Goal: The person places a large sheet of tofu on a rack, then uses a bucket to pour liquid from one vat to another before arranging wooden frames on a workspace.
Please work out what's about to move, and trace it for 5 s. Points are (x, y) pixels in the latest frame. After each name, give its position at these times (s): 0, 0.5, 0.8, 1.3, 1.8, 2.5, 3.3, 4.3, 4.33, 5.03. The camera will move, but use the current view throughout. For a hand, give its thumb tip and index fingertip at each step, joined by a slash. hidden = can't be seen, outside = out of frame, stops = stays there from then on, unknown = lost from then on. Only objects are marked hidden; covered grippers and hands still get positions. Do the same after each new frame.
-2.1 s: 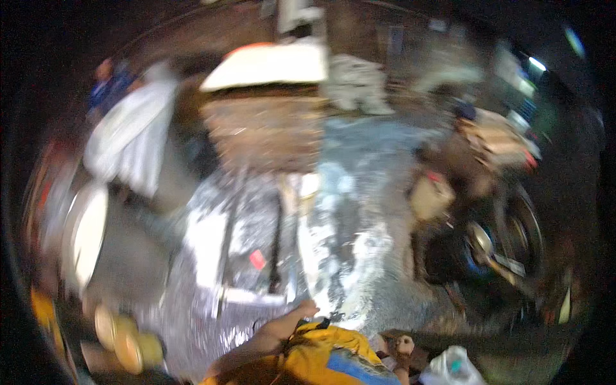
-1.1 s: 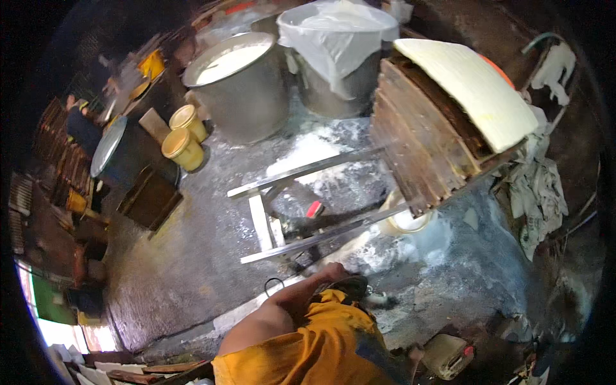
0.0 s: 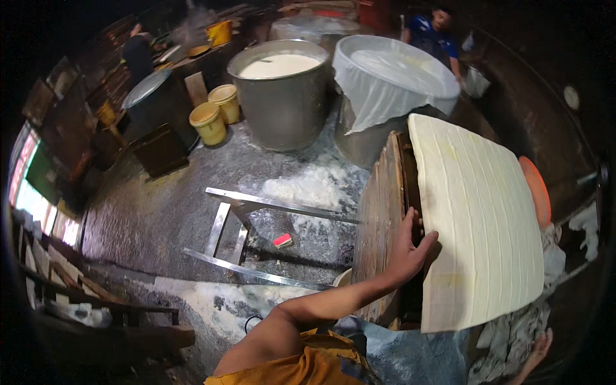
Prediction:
large white tofu sheet on a board: (476, 221) (466, 225) (451, 231) (466, 227) (467, 238) (351, 246) (85, 219) (49, 234) (48, 235) (60, 279)
left hand: (432, 235)/(411, 208) (420, 224)/(409, 201) (419, 223)/(413, 198) (413, 212)/(416, 196) (396, 228)/(393, 207) (244, 240)/(246, 210) (81, 242)/(77, 233) (57, 274)/(55, 277) (58, 276)/(56, 279) (65, 302)/(66, 311)
right hand: (545, 338)/(550, 332) (553, 233)/(548, 231) (542, 226)/(527, 227) (539, 217)/(522, 216) unknown

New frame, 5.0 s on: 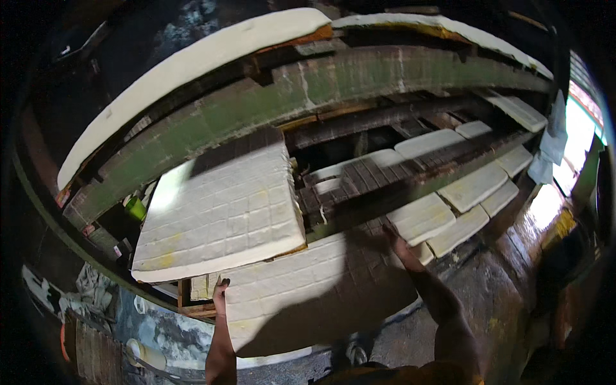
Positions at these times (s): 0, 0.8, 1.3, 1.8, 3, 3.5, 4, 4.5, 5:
large white tofu sheet on a board: (318, 289) (300, 283) (300, 283) (300, 283) hidden hidden hidden hidden hidden
left hand: (224, 286)/(227, 275) (224, 379)/(227, 376) outside outside outside unknown
right hand: (389, 232)/(387, 227) (433, 289)/(434, 294) (360, 355)/(363, 356) (253, 370)/(254, 370) outside outside unknown

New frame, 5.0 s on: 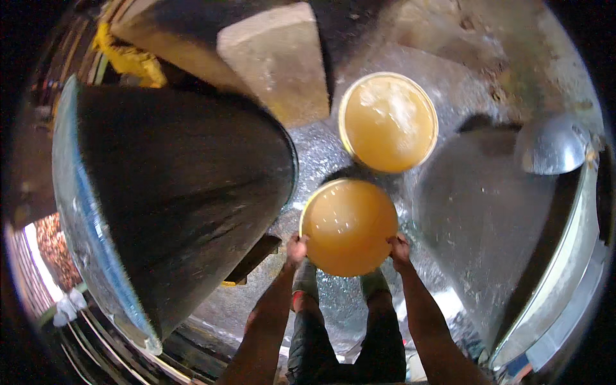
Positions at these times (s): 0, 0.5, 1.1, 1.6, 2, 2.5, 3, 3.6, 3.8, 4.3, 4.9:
yellow plastic bucket: (348, 227) (359, 282) outside (108, 360) (111, 348) (114, 363) (109, 365) (105, 359) (100, 361) outside (107, 366)
left hand: (316, 230)/(316, 231) (296, 303)/(295, 298) outside/(123, 382) (103, 344)/(106, 327) (111, 338)/(117, 326) (116, 343)/(122, 329) (116, 346)/(121, 332) (116, 347)/(125, 327) (111, 351)/(120, 332) (109, 356)/(125, 348) (117, 349)/(127, 335)
right hand: (399, 239)/(398, 235) (419, 303)/(411, 299) unknown

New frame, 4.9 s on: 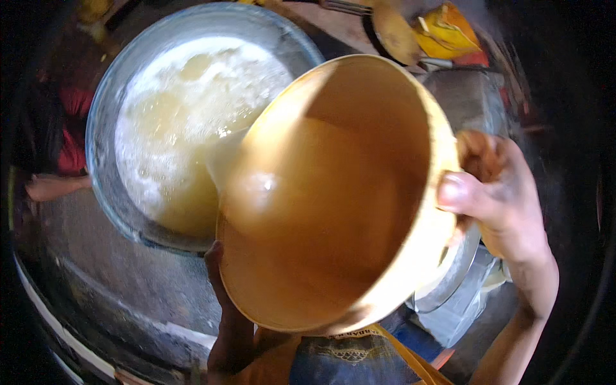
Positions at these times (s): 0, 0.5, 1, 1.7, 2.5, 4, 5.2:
yellow plastic bucket: (337, 194) (381, 215) (394, 235) (462, 292) (466, 291) (491, 284) (339, 268)
left hand: (216, 242)/(241, 221) (214, 244)/(243, 226) (259, 216)/(274, 199) (485, 293)/(480, 271) (484, 315)/(492, 304) (509, 283)/(514, 265) (327, 277)/(330, 265)
right hand: (437, 187)/(443, 174) (459, 198)/(446, 192) (449, 237)/(442, 235) (438, 290)/(428, 281) (430, 294)/(429, 282) (447, 279)/(441, 267) (425, 300)/(421, 297)

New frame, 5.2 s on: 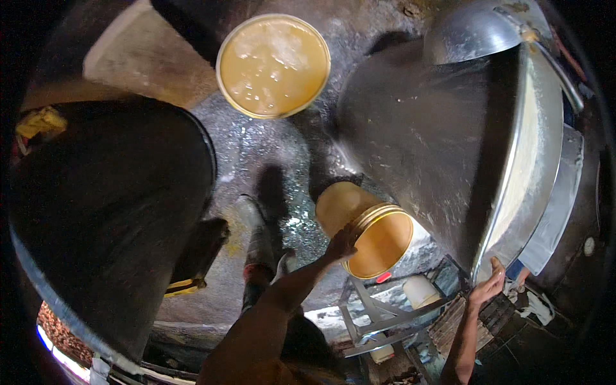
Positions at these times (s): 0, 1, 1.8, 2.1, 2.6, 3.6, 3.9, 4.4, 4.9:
yellow plastic bucket: (366, 229) (382, 227) (382, 227) (382, 227) (382, 227) (382, 227) (382, 227) (382, 227) hidden
yellow plastic bucket: (273, 65) (270, 67) (265, 137) (279, 170) (283, 180) (291, 205) (293, 234) (258, 282) hidden
left hand: (354, 249)/(354, 228) (240, 104)/(237, 101) (278, 183)/(278, 180) (289, 212)/(286, 204) (245, 193)/(236, 196) (248, 220)/(245, 212) (245, 253)/(240, 243) (185, 359)/(186, 345) unknown
right hand: (499, 272)/(494, 260) (501, 267)/(493, 264) (494, 263)/(490, 253) (413, 281)/(418, 262) (321, 201)/(322, 193) (332, 209)/(332, 203) (337, 230)/(338, 225) (388, 375)/(375, 365) unknown

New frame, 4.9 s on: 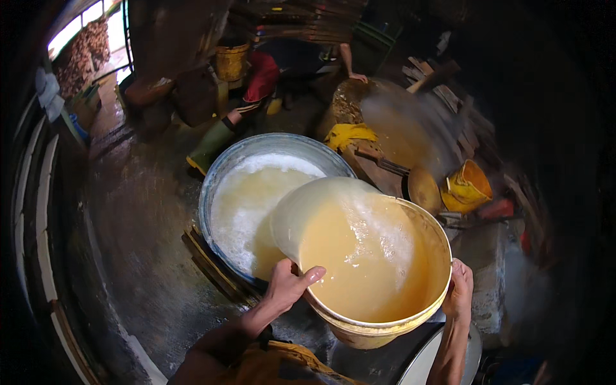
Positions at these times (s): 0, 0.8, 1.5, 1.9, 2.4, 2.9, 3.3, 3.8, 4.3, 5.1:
yellow plastic bucket: (373, 268) (341, 245) (341, 238) (344, 239) (344, 238) (344, 238) (344, 238) (347, 243) (345, 265) (455, 372)
left hand: (317, 269)/(317, 263) (281, 250)/(295, 257) (285, 255)/(298, 257) (283, 256)/(297, 262) (281, 254)/(297, 263) (281, 255)/(297, 265) (280, 252)/(297, 261) (275, 252)/(290, 260) (294, 241)/(294, 245) (485, 358)/(497, 333)
right hand: (454, 261)/(445, 268) (410, 211)/(411, 223) (404, 205)/(409, 216) (407, 209)/(411, 221) (405, 207)/(409, 222) (405, 205)/(411, 220) (405, 207)/(410, 219) (409, 224)/(410, 232) (387, 290)/(382, 288) outside/(426, 383)

